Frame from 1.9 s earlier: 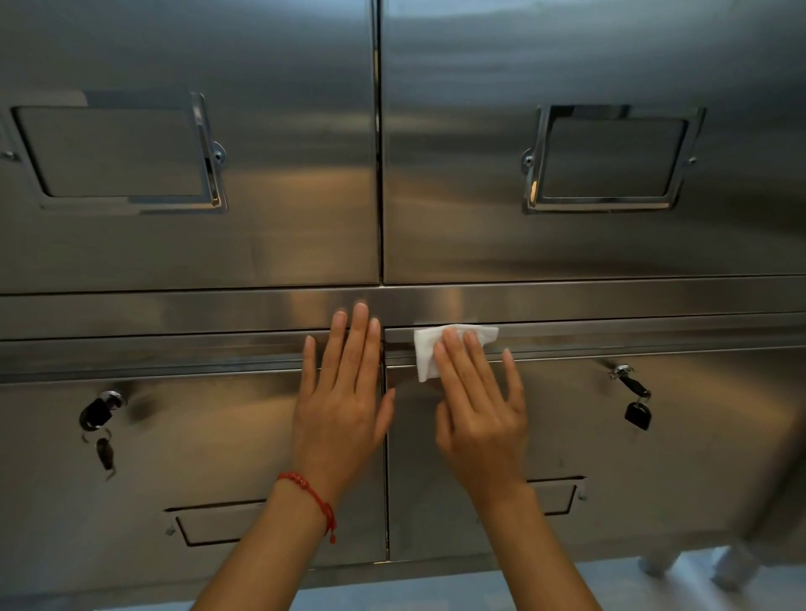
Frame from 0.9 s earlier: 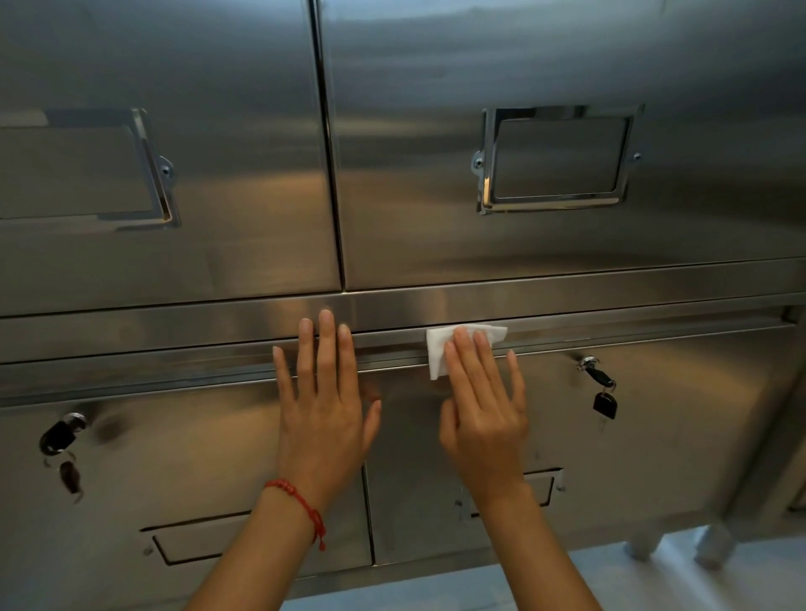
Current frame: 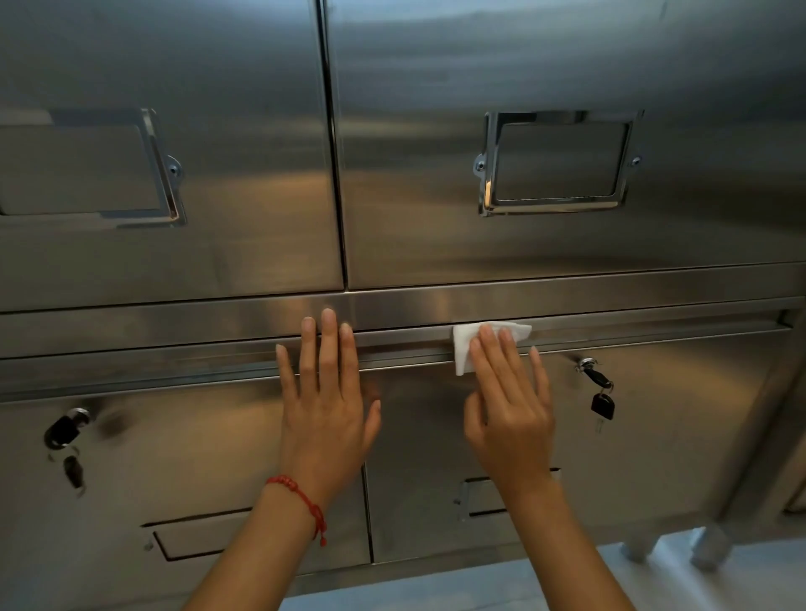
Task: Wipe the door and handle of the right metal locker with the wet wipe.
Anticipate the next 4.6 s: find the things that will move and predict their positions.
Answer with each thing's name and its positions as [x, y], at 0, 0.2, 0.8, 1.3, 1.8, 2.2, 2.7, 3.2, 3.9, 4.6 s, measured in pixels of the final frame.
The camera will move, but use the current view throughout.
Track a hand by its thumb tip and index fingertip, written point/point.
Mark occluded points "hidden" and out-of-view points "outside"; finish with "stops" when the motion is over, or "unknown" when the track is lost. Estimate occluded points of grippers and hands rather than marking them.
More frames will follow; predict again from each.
folded white wet wipe: [480, 343] [480, 343] [498, 339] [495, 340] [517, 337] [515, 337] [522, 335] [528, 336] [539, 333] [554, 332]
right hand: [488, 378]/[482, 334] [499, 377]/[486, 334] [502, 376]/[499, 331] [508, 376]/[500, 332] [529, 374]/[524, 329] [510, 365]/[519, 333] [514, 364]/[523, 331] [527, 365]/[534, 331] [538, 363]/[544, 330] [549, 364]/[557, 329]

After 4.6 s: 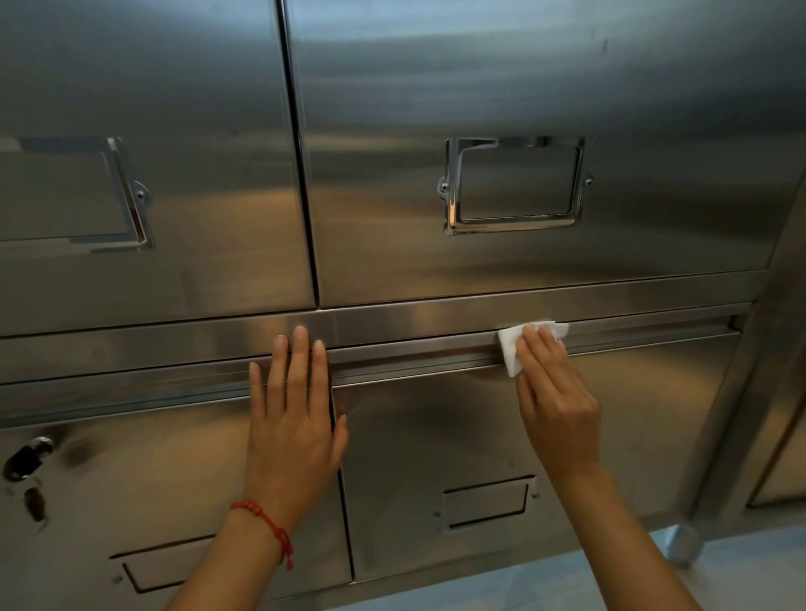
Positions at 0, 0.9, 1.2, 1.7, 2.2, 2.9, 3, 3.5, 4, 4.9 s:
folded white wet wipe: [523, 343] [545, 341] [541, 343] [549, 341] [563, 344] [550, 345] [562, 343] [575, 342] [579, 342] [568, 340]
left hand: [341, 404]/[312, 339] [336, 417]/[312, 340] [340, 417]/[312, 341] [339, 418]/[311, 340] [339, 417]/[311, 340] [343, 416]/[314, 338] [341, 414]/[312, 337] [389, 418]/[386, 342] [425, 371]/[424, 296] [498, 272]/[527, 225]
right hand: [519, 373]/[525, 339] [546, 362]/[549, 337] [545, 361]/[546, 334] [555, 358]/[557, 335] [563, 360]/[564, 337] [553, 361]/[556, 338] [566, 360]/[567, 336] [580, 358]/[578, 334] [590, 352]/[581, 333] [568, 374]/[575, 339]

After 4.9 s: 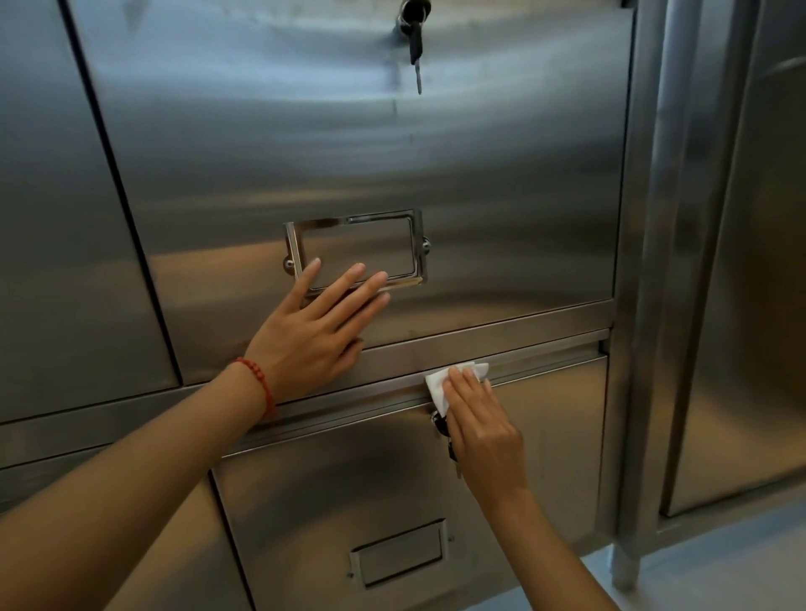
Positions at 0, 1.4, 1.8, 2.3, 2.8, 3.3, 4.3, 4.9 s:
folded white wet wipe: [448, 383] [492, 371] [503, 369] [504, 368] [521, 364] [531, 362] [550, 356] [553, 356]
right hand: [454, 415]/[451, 382] [485, 395]/[491, 368] [495, 395]/[503, 366] [506, 389]/[508, 366] [520, 380]/[524, 358] [527, 396]/[532, 362] [550, 373]/[554, 351] [551, 380]/[555, 352]

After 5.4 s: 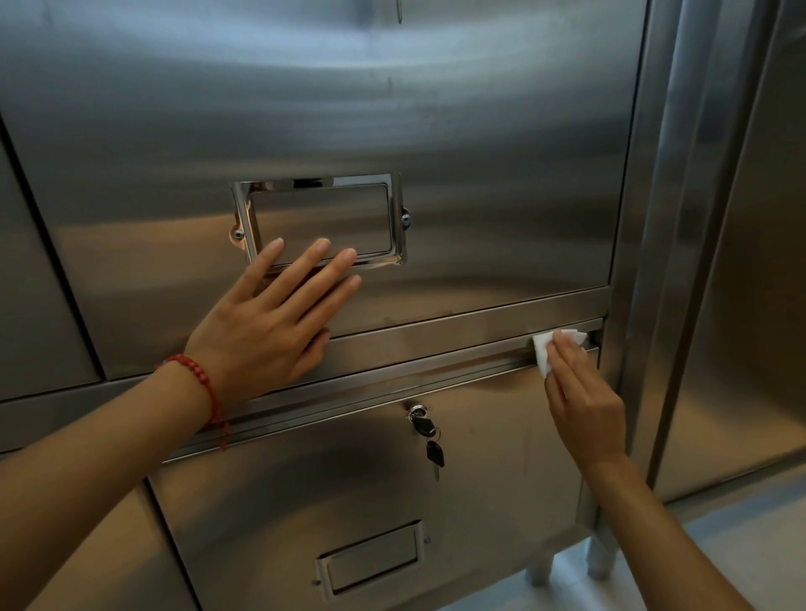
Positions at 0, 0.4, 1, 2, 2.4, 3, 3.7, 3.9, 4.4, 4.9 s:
folded white wet wipe: [553, 346] [559, 345] [573, 342] [578, 338] [573, 339] [564, 343] [552, 346] [551, 344] [551, 342] [499, 355]
left hand: [329, 317]/[351, 261] [330, 318]/[352, 262] [330, 317]/[352, 263] [331, 318]/[353, 261] [329, 317]/[352, 261] [330, 318]/[353, 262] [331, 319]/[352, 262] [330, 318]/[353, 262] [331, 320]/[352, 262] [327, 322]/[344, 277]
right hand: [550, 366]/[556, 343] [562, 365]/[562, 341] [574, 359]/[576, 337] [579, 354]/[581, 332] [572, 369]/[576, 335] [559, 380]/[562, 343] [554, 379]/[550, 355] [545, 377]/[549, 349] [541, 365]/[551, 339] [498, 374]/[504, 346]

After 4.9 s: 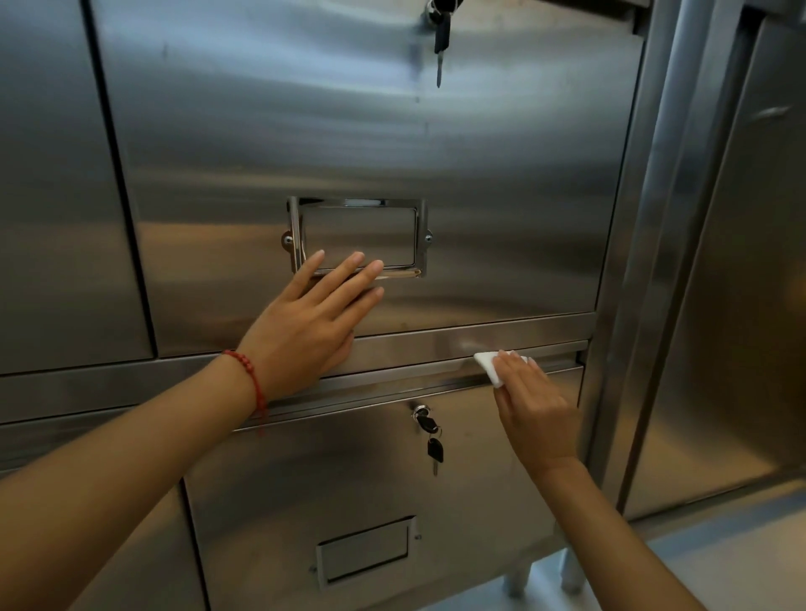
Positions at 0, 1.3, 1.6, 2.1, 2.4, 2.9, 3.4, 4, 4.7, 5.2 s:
folded white wet wipe: [497, 365] [533, 407] [563, 420] [604, 427] [637, 381] [693, 277] outside outside hidden hidden
left hand: [355, 322]/[370, 285] [500, 430]/[499, 380] [525, 447]/[520, 409] [568, 438]/[567, 396] [598, 393]/[591, 358] [660, 272]/[647, 253] outside/[771, 58] outside unknown
right hand: [495, 382]/[502, 357] [538, 428]/[541, 398] [567, 446]/[572, 416] [605, 455]/[614, 423] [641, 410]/[654, 373] [699, 310]/[713, 264] outside outside unknown

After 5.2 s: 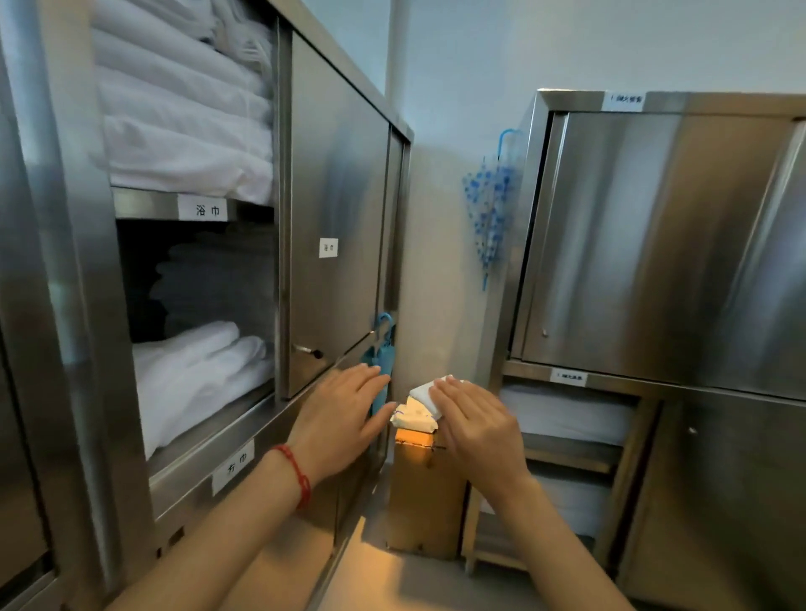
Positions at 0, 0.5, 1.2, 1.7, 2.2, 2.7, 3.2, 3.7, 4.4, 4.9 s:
folded white wet wipe: [429, 396] [550, 367] [693, 356] [720, 344] outside outside outside outside outside outside
left hand: [396, 398]/[394, 365] [524, 381]/[520, 355] [659, 371]/[652, 352] [685, 345]/[685, 331] [784, 350]/[783, 335] outside outside outside outside outside
right hand: [430, 413]/[436, 387] [553, 394]/[556, 365] [704, 354]/[696, 352] [726, 348]/[726, 340] outside outside outside outside outside outside

